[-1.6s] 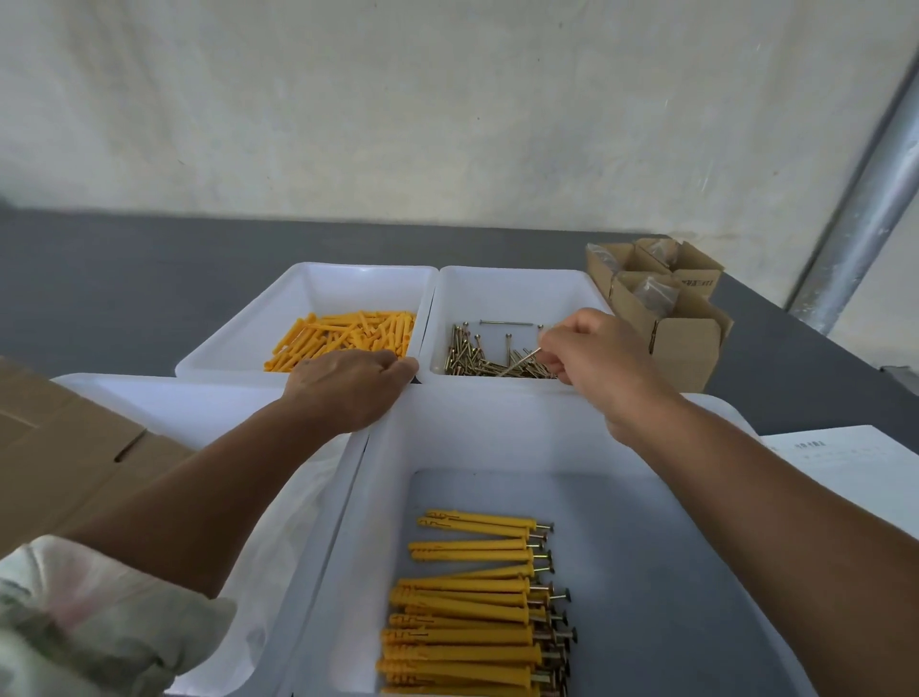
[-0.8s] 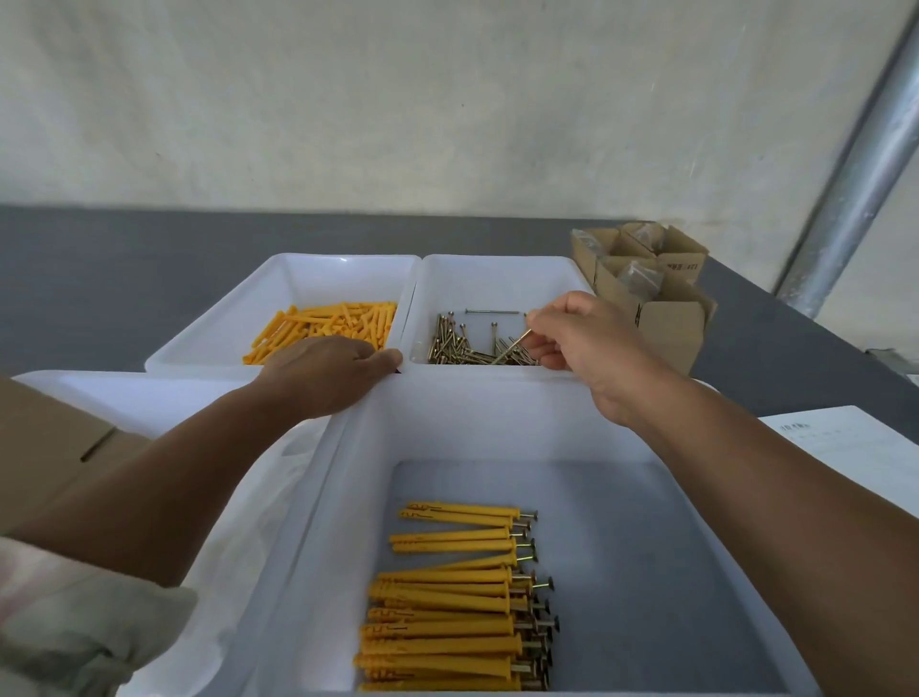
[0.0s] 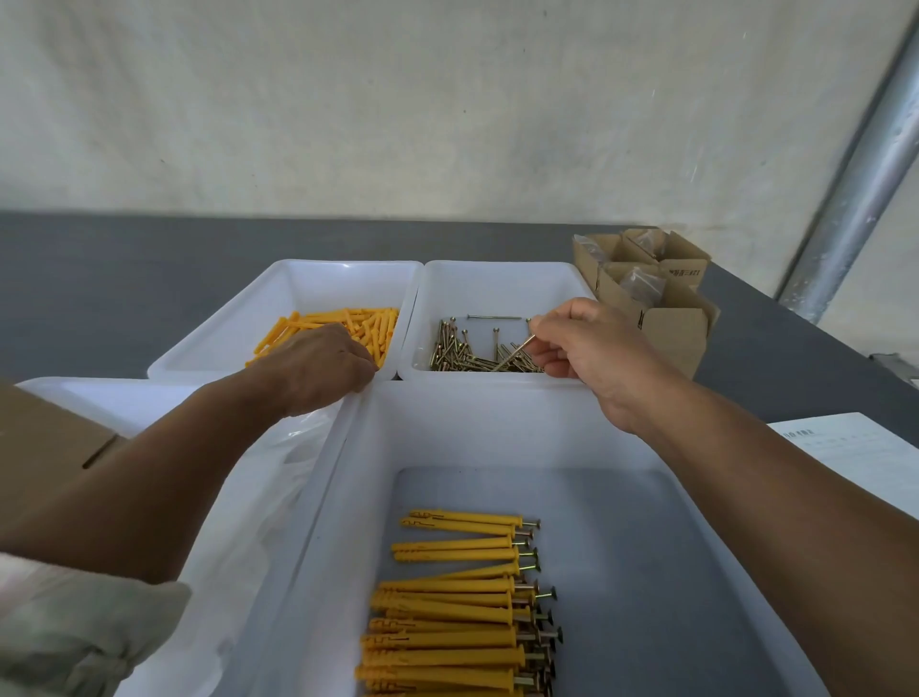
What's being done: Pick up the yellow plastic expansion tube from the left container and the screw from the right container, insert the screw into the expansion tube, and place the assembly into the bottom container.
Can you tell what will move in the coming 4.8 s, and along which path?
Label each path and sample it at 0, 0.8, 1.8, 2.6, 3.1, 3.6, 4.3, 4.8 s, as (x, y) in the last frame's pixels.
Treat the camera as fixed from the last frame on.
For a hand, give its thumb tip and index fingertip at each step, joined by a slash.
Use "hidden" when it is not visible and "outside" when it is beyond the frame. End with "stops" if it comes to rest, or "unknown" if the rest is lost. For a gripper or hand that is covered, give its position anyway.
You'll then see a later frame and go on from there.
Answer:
brass screw: (515, 352) (508, 330) (485, 334) (478, 372) hidden hidden hidden hidden
yellow expansion tube: hidden (399, 324) (446, 351) (462, 372) (459, 433) (456, 489) (436, 521) (435, 524)
left hand: (365, 365)/(370, 384) (403, 331)/(415, 319) (450, 357)/(461, 336) (470, 382)/(475, 339) (476, 410)/(492, 355) (430, 361)/(444, 342) (377, 339)/(392, 329) (361, 344)/(367, 337)
right hand: (531, 323)/(533, 330) (546, 296)/(545, 303) (513, 307)/(515, 314) (475, 367)/(475, 372) (481, 411)/(479, 416) (506, 472)/(505, 477) (488, 514)/(432, 515) (487, 521)/(428, 510)

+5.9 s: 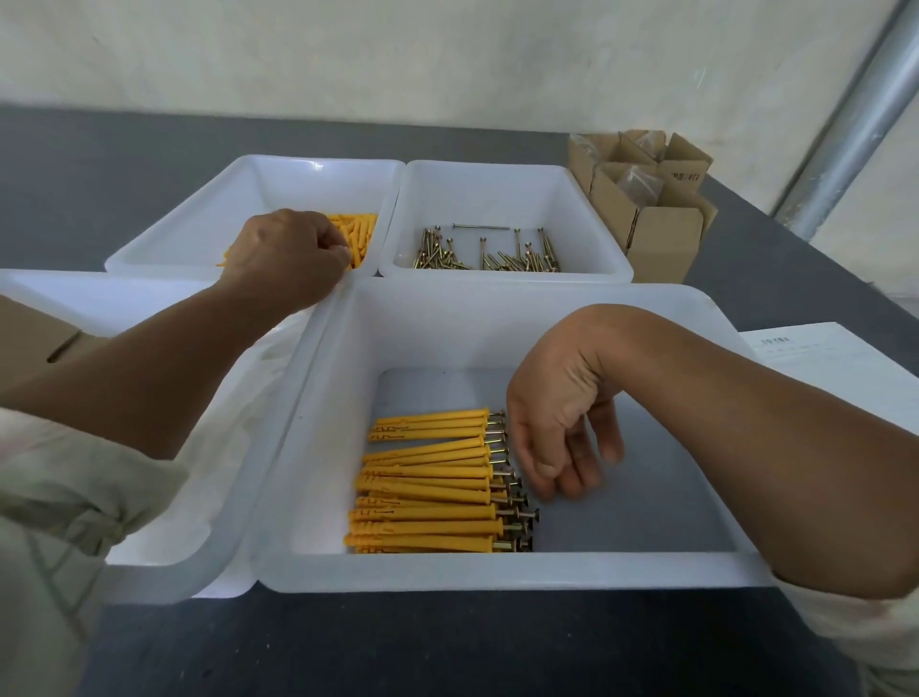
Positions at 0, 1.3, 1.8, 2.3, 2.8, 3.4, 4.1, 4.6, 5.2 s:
yellow expansion tube: hidden hidden hidden hidden (304, 170) (419, 309) (391, 312) (406, 303) (422, 317)
brass screw: hidden hidden hidden hidden hidden (483, 243) (469, 248) (511, 235) (507, 219)
left hand: (334, 243)/(344, 247) (343, 244)/(343, 276) (341, 247)/(347, 245) (338, 223)/(344, 216) (311, 166)/(312, 161) (453, 228)/(464, 246) (452, 250)/(463, 258) (432, 263)/(465, 260) (451, 280)/(480, 274)
right hand: (549, 463)/(550, 484) (479, 256)/(464, 260) (470, 254)/(459, 264) (462, 271)/(465, 273) (457, 249)/(444, 250) (514, 187)/(511, 190) (476, 251)/(436, 233) (504, 207)/(483, 156) (523, 185)/(524, 164)

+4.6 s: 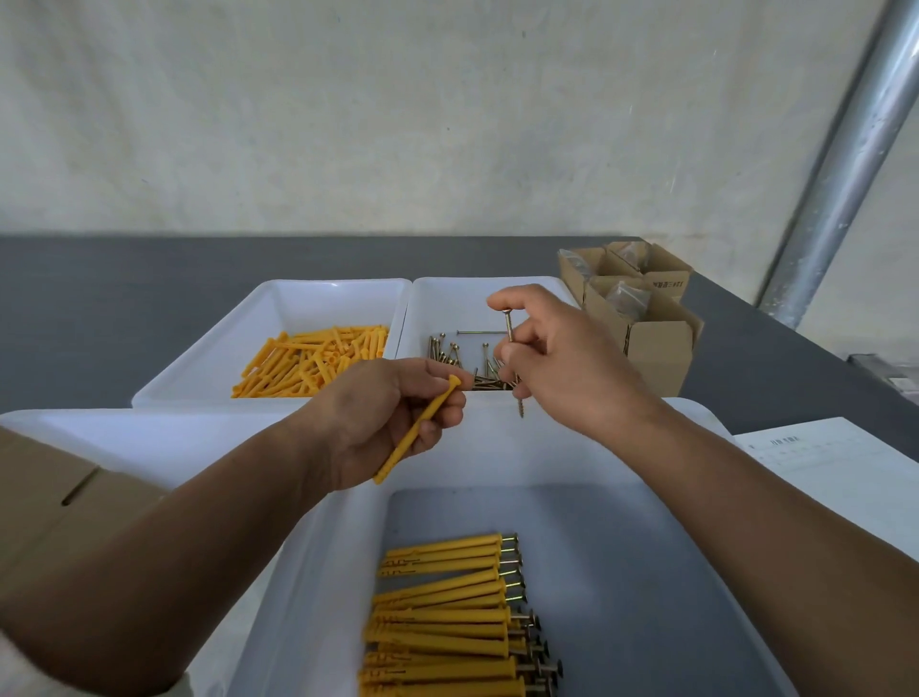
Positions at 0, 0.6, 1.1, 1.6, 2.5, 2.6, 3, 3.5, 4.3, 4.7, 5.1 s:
yellow expansion tube: (416, 430) (433, 443) (433, 443) (437, 442) (457, 523) (450, 527) stops
brass screw: (514, 362) (509, 347) (499, 359) (485, 391) (503, 481) (505, 491) (513, 527) stops
left hand: (440, 391)/(472, 388) (459, 407)/(487, 401) (460, 404)/(480, 392) (468, 408)/(481, 391) (371, 338)/(382, 327) (366, 341)/(360, 332) (386, 361)/(368, 400) (389, 363)/(382, 375) (391, 362)/(369, 402) (354, 365)/(362, 369) (353, 337)/(348, 351)
right hand: (505, 338)/(484, 296) (521, 318)/(521, 301) (508, 328)/(500, 324) (481, 368)/(477, 380) (512, 507)/(506, 510) (508, 514)/(502, 516) (497, 485)/(492, 499) (504, 360)/(483, 356) (479, 374)/(463, 379) (482, 371)/(473, 377) (484, 355)/(474, 355)

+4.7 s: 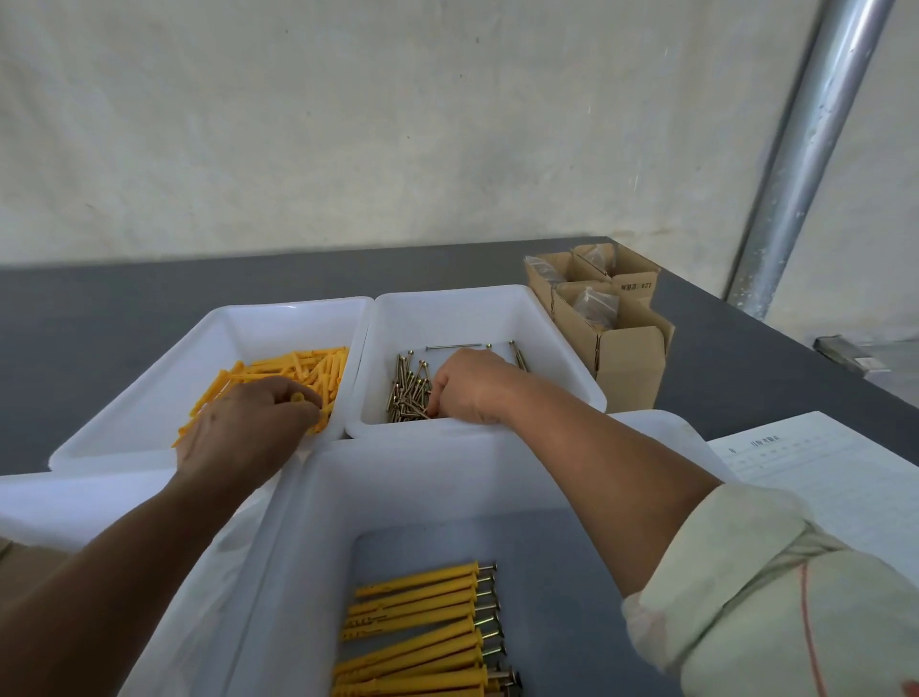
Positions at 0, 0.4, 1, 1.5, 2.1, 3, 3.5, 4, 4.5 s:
yellow expansion tube: hidden (289, 375) (404, 430) (394, 483) (421, 403) (435, 446) (443, 457) (407, 537) (409, 564)
brass screw: hidden (432, 390) (466, 412) (462, 386) (457, 390) (468, 426) (470, 451) hidden hidden
left hand: (305, 400)/(314, 404) (301, 370)/(297, 385) (417, 368)/(423, 393) (440, 429)/(440, 457) (425, 401)/(445, 398) (452, 443)/(446, 459) (428, 461)/(441, 421) (374, 417)/(401, 395) (301, 392)/(311, 369)
right hand: (447, 394)/(439, 400) (447, 378)/(437, 379) (494, 375)/(478, 370) (460, 378)/(445, 386) (485, 374)/(469, 394) (457, 419)/(435, 414) (435, 460)/(421, 456) (458, 511)/(453, 522) (456, 535)/(456, 544)

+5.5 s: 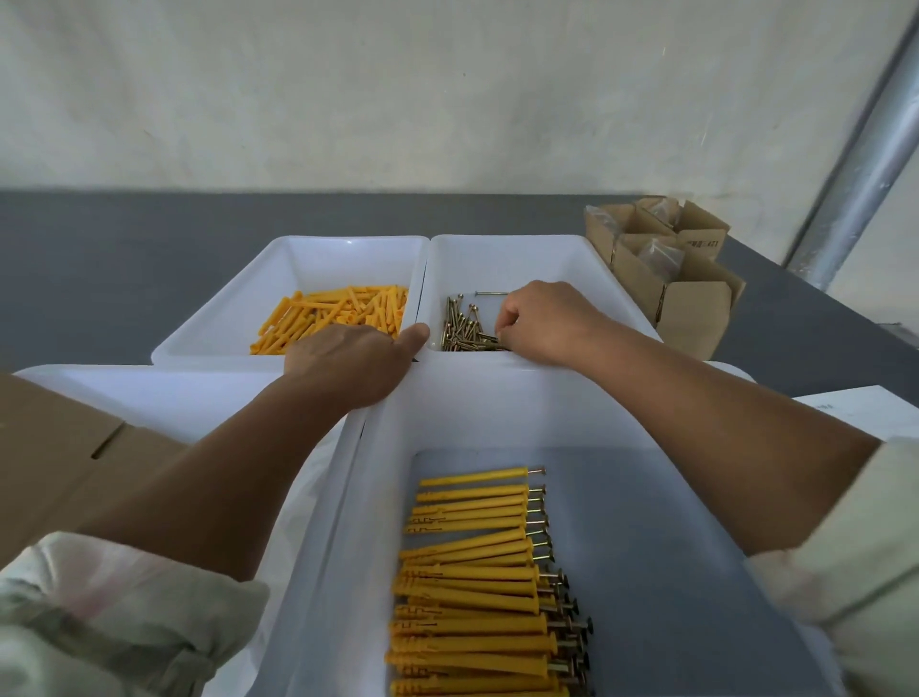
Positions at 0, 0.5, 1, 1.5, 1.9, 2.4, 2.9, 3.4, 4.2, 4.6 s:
brass screw: hidden hidden hidden (493, 318) (517, 344) (547, 357) (540, 345) (517, 347) (499, 366) hidden
yellow expansion tube: hidden hidden hidden hidden hidden hidden hidden (427, 305) (443, 340) (464, 353)
left hand: (422, 322)/(388, 355) (425, 326)/(390, 361) (424, 323)/(372, 367) (425, 326)/(385, 360) (402, 317)/(389, 310) (358, 341)/(352, 338) (335, 307)/(360, 282) (406, 286)/(372, 244) (427, 317)/(413, 284) (451, 331)/(440, 293)
right hand: (513, 323)/(503, 335) (497, 333)/(497, 328) (513, 321)/(519, 326) (544, 305)/(527, 310) (542, 289)/(540, 312) (554, 285)/(547, 310) (526, 309)/(513, 334) (507, 344)/(484, 342) (499, 373)/(480, 373) (485, 372)/(480, 365)

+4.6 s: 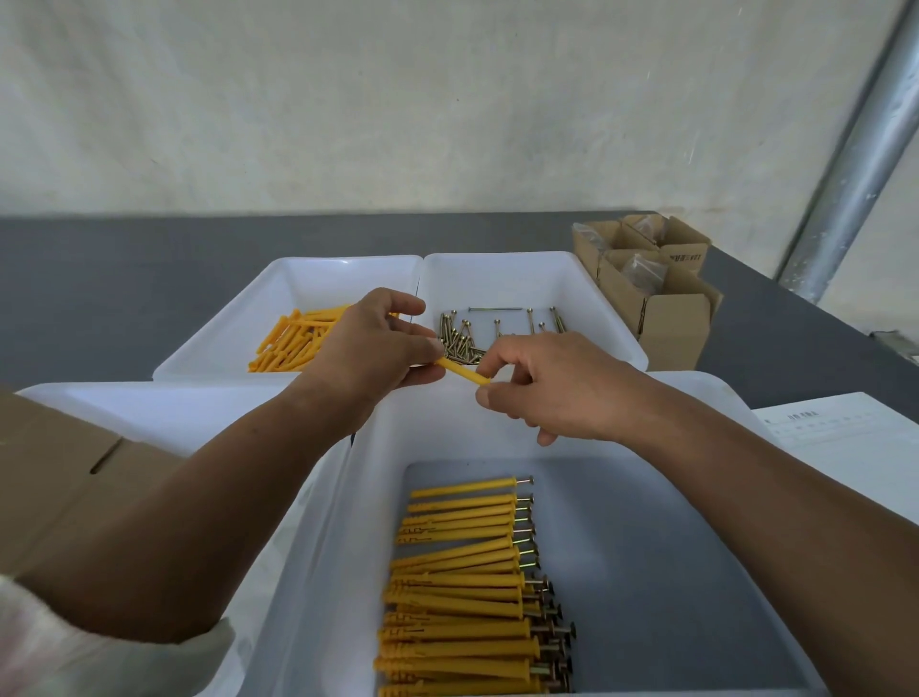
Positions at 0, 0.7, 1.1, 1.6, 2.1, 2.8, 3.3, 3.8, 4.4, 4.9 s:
yellow expansion tube: (452, 366) (438, 422) (450, 473) (452, 489) (463, 485) stops
brass screw: hidden hidden hidden hidden hidden hidden (464, 317) (521, 328) (516, 333) (518, 325)
left hand: (439, 345)/(429, 309) (428, 338)/(422, 313) (401, 329)/(398, 308) (352, 338)/(359, 319) (376, 343)/(359, 378) (370, 342)/(353, 379) (356, 352)/(359, 367) (385, 331)/(373, 306) (374, 340)/(386, 325) (373, 319)/(394, 298)
right hand: (471, 385)/(467, 378) (478, 427)/(479, 438) (498, 466)/(497, 474) (491, 478)/(491, 478) (472, 411)/(465, 425) (456, 345)/(452, 347) (479, 303)/(471, 309) (529, 312)/(523, 322) (525, 321)/(522, 330) (533, 302)/(520, 309)

